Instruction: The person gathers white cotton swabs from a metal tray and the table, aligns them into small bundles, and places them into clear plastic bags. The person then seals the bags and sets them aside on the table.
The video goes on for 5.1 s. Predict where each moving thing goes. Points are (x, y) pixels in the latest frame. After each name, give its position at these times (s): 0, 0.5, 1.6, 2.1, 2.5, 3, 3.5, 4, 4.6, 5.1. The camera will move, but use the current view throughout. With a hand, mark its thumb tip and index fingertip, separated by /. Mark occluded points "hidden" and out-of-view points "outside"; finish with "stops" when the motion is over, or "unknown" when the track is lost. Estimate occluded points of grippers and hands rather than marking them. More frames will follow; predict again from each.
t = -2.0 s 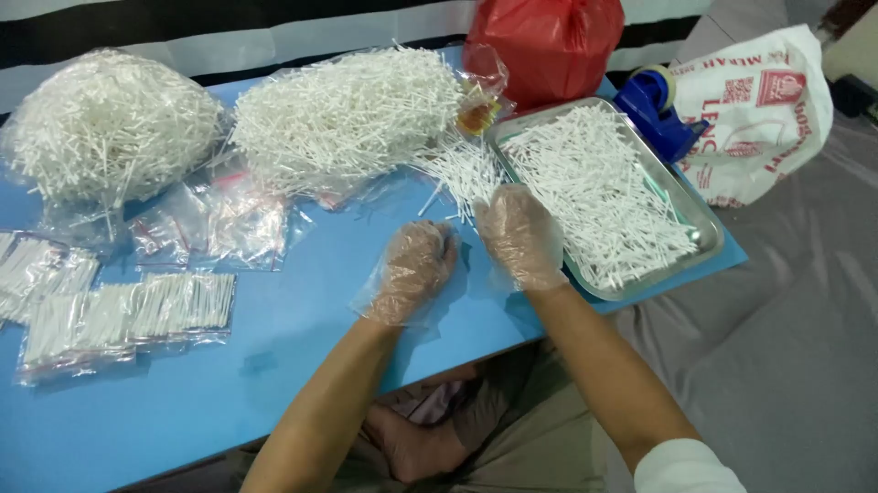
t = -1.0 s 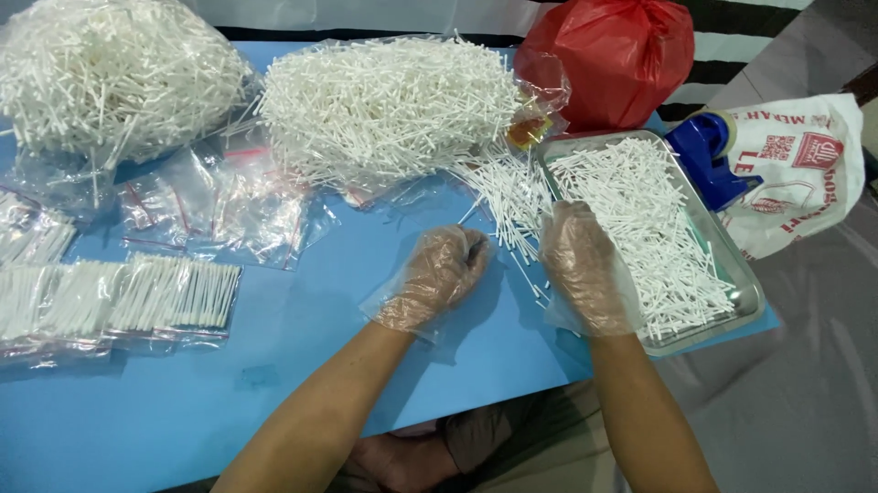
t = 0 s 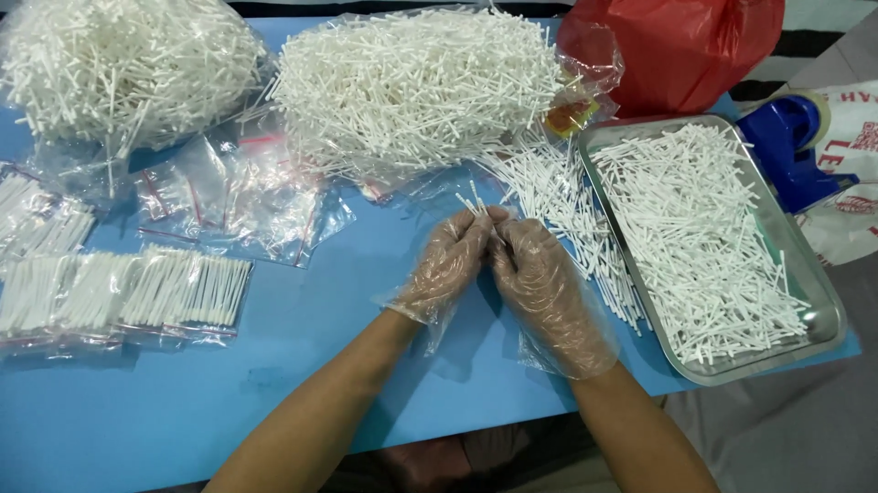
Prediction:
small bundle of white cotton swabs: (483, 215) (469, 218) (499, 249) (493, 254) (483, 259) (459, 251) (491, 221) (488, 228) (501, 251) (496, 242)
left hand: (491, 210)/(506, 210) (479, 199)/(492, 211) (519, 240)/(524, 263) (514, 250)/(524, 273) (490, 265)/(488, 292) (483, 260)/(472, 268) (503, 212)/(516, 223) (505, 213)/(508, 226) (535, 241)/(535, 251) (511, 236)/(512, 234)
right hand: (490, 240)/(497, 242) (513, 245)/(521, 246) (502, 231)/(505, 228) (515, 238)/(500, 217) (493, 253)/(480, 252) (485, 259)/(484, 289) (497, 243)/(496, 278) (521, 225)/(515, 230) (524, 235)/(495, 209) (529, 221)/(520, 198)

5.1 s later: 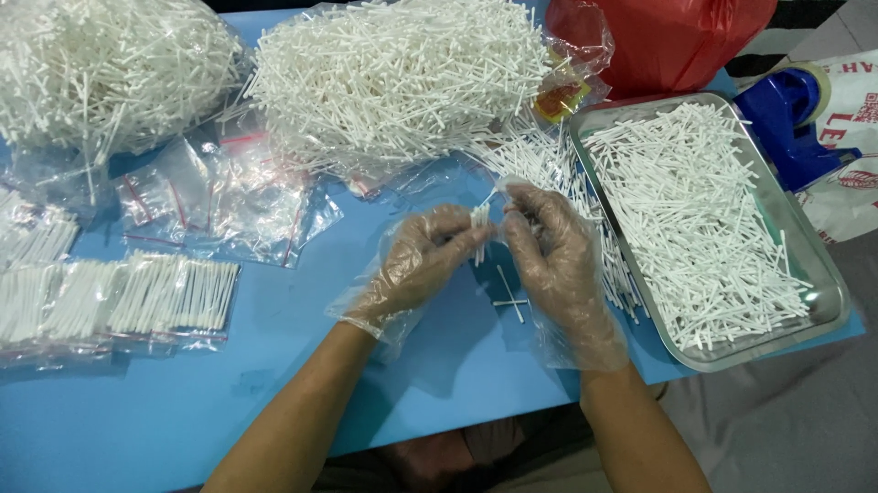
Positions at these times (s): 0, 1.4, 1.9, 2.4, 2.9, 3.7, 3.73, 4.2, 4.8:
small bundle of white cotton swabs: (480, 236) (388, 294) stops
small bundle of white cotton swabs: hidden hidden hidden (503, 302) (471, 332) (490, 348) (489, 348) (484, 345) (481, 341)
left hand: (497, 229)/(498, 226) (398, 320)/(374, 314) (401, 335)/(380, 311) (394, 328)/(385, 315) (483, 331)/(481, 327) (484, 334)/(490, 342) (484, 335)/(489, 344) (489, 332)/(491, 346) (475, 326)/(477, 338)
right hand: (511, 213)/(501, 190) (402, 320)/(407, 325) (438, 359)/(429, 318) (514, 304)/(511, 291) (473, 339)/(469, 355) (504, 339)/(501, 338) (506, 337)/(502, 336) (492, 341)/(492, 330) (490, 332)/(485, 330)

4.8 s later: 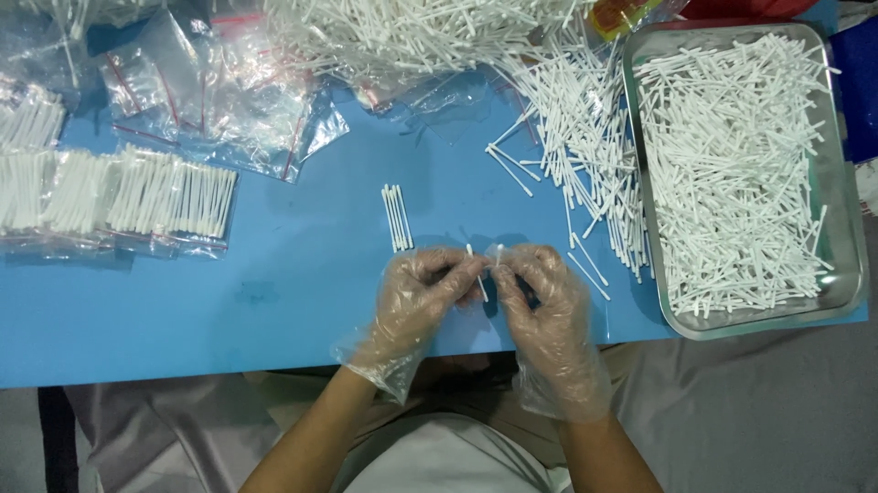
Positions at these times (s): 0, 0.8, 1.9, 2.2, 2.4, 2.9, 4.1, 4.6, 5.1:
small bundle of white cotton swabs: (483, 274) (475, 265) (471, 239) (470, 241) (475, 252) (479, 256) (482, 257) (483, 257) (457, 226)
left hand: (479, 259)/(480, 270) (483, 255)/(484, 266) (474, 240)/(479, 246) (479, 242)/(481, 244) (479, 241)/(481, 250) (485, 248)/(484, 251) (483, 246)/(480, 249) (477, 250)/(476, 247) (443, 213)/(440, 222)
right hand: (493, 266)/(489, 264) (490, 274)/(486, 282) (464, 251)/(460, 265) (476, 244)/(471, 255) (490, 246)/(487, 258) (512, 132)/(519, 146) (462, 262)/(466, 257) (473, 257)/(471, 273) (449, 221)/(452, 244)

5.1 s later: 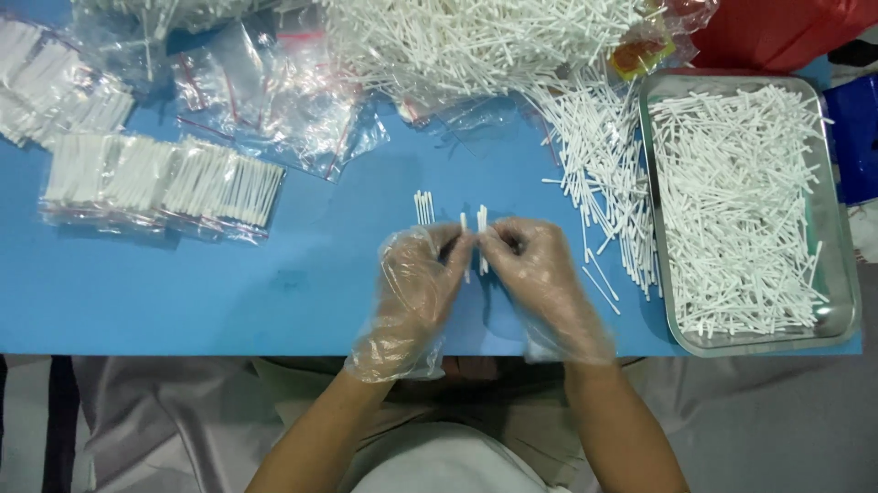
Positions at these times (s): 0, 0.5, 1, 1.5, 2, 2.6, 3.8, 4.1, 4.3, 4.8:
small bundle of white cotton swabs: (477, 242) (458, 228) (451, 225) stops
left hand: (475, 225)/(469, 234) (449, 225)/(427, 225) (461, 263)/(419, 224) (448, 270)/(405, 222) (477, 329)/(463, 283) (550, 412)/(519, 395) (562, 292)/(561, 276) (555, 274)/(537, 274) (568, 252)/(580, 265) (574, 253)/(579, 258)
right hand: (477, 234)/(478, 256) (460, 222)/(473, 229) (454, 237)/(454, 230) (457, 253)/(453, 234) (482, 279)/(505, 248) (549, 291)/(579, 264) (601, 289)/(600, 287) (624, 308)/(645, 281) (603, 328)/(625, 318) (603, 302)/(589, 311)

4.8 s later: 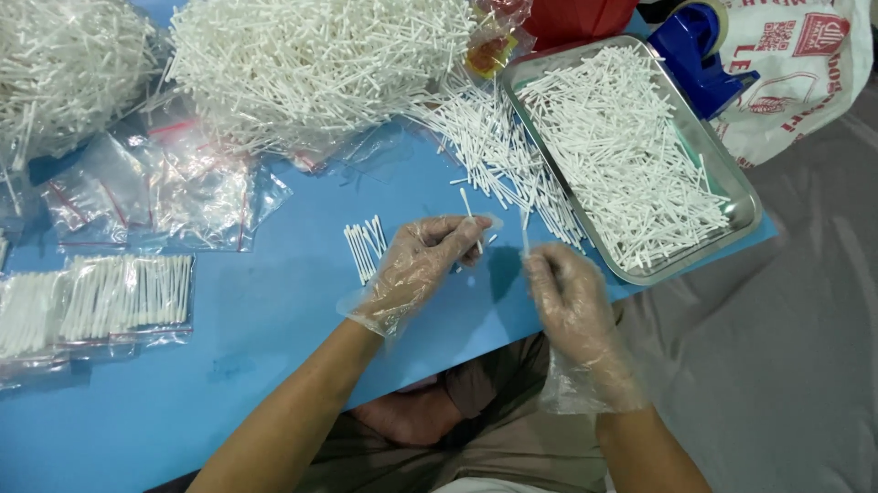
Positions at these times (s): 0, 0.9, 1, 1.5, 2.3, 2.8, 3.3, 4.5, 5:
small bundle of white cotton swabs: (472, 219) (443, 199) (442, 200) (452, 213) (477, 255) (455, 221) (453, 220) (451, 211) (444, 206)
left hand: (479, 217)/(489, 223) (453, 202)/(458, 215) (452, 205)/(455, 219) (459, 213)/(464, 232) (496, 249)/(497, 266) (461, 214)/(470, 232) (457, 212)/(466, 229) (462, 205)/(465, 220) (454, 197)/(463, 214)
right hand: (529, 257)/(522, 271) (493, 249)/(484, 237) (491, 247)/(489, 240) (518, 243)/(516, 250) (482, 226)/(480, 217) (510, 227)/(523, 214) (494, 192)/(508, 199) (465, 216)/(467, 227) (473, 228)/(473, 231)

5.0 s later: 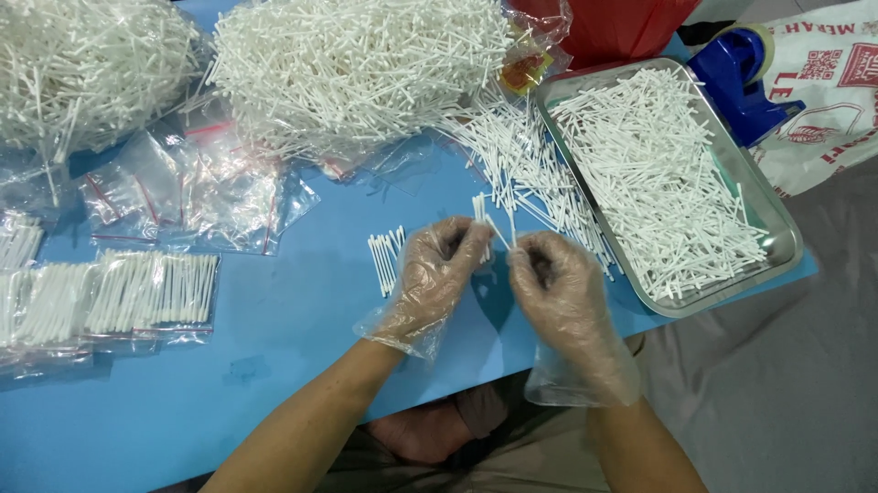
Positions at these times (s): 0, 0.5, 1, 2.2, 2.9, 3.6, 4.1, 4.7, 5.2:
small bundle of white cotton swabs: (481, 229) (508, 245) (498, 245) (481, 238) (476, 232) (486, 235) (494, 232) (500, 231) (501, 230)
left hand: (493, 222)/(500, 239) (510, 249)/(512, 267) (504, 246)/(511, 259) (496, 233)/(505, 243) (480, 226)/(490, 237) (492, 234)/(497, 240) (509, 230)/(508, 236) (502, 233)/(510, 239) (501, 232)/(509, 245)
right hand: (509, 254)/(509, 257) (537, 244)/(529, 253) (541, 223)/(531, 234) (514, 243)/(512, 241) (535, 223)/(535, 235) (499, 252)/(498, 247) (509, 241)/(502, 250) stops

